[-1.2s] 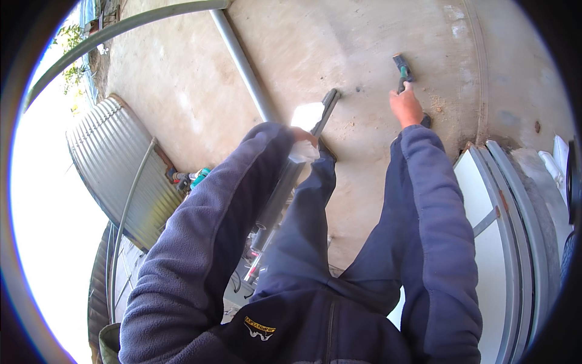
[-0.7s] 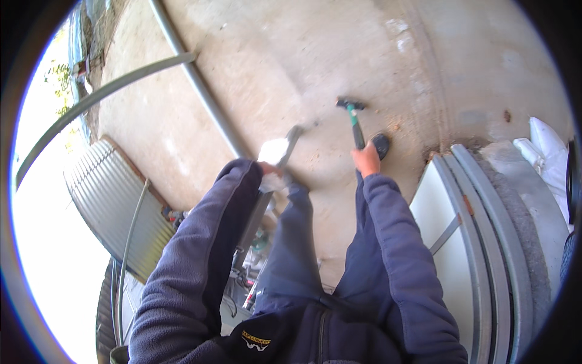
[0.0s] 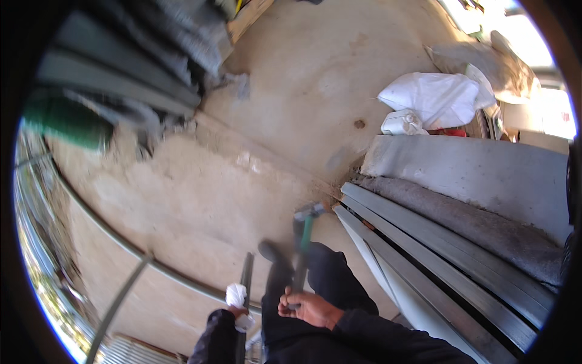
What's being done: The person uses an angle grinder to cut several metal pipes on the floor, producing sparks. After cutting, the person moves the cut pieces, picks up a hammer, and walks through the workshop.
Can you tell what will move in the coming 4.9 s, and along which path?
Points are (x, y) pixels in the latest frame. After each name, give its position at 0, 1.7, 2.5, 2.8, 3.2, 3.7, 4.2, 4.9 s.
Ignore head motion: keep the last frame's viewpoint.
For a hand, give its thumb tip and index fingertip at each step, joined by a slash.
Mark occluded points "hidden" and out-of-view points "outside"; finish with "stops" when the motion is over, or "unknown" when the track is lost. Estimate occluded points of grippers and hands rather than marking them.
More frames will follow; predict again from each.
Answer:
hammer with green and black handle: (304, 249) (453, 40) (506, 46) (512, 58) (534, 95) (538, 127) (530, 126) (536, 113)
bundle of short grey metal bars: (244, 305) outside outside (477, 8) (495, 36) (505, 59) (508, 65) (511, 62)
small white plastic bag: (236, 297) outside outside outside (493, 28) (505, 51) (508, 57) (511, 57)
left hand: (247, 309)/(243, 296) outside outside (475, 2)/outside (494, 34)/(493, 32) (504, 52)/(504, 49) (508, 62)/(508, 59) (512, 64)/(511, 60)
right hand: (292, 283)/(290, 286) (451, 40)/(452, 48) (505, 41)/(502, 42) (511, 54)/(509, 53) (534, 91)/(533, 96) (537, 119)/(536, 122) (531, 126)/(529, 128) (535, 111)/(535, 112)

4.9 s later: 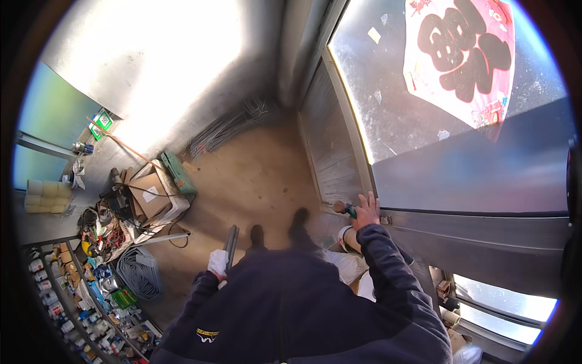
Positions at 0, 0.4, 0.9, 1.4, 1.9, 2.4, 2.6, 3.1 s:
hammer with green and black handle: (356, 216) (332, 267) (317, 251) (282, 215) (250, 193) (254, 226) (259, 236) (308, 242)
bundle of short grey metal bars: (229, 250) (226, 267) (231, 278) (240, 282) (272, 263) (338, 226) (364, 195) (407, 135)
small white plastic bag: (218, 263) (216, 273) (227, 289) (244, 291) (286, 268) (349, 222) (375, 195) (413, 127)
metal door with glass pane and red decoration: (373, 127) (355, 155) (332, 164) (310, 86) (190, 87) (169, 132) (176, 174) (256, 237)
left hand: (232, 264)/(224, 262) (228, 288)/(223, 268) (243, 296)/(230, 281) (250, 286)/(246, 284) (296, 256)/(281, 259) (343, 215)/(339, 218) (376, 178)/(363, 191) (405, 115)/(407, 129)
right hand: (351, 218)/(355, 211) (319, 271)/(320, 263) (318, 256)/(318, 251) (280, 217)/(278, 213) (246, 204)/(244, 199) (251, 219)/(249, 215) (258, 231)/(252, 228) (320, 244)/(298, 258)

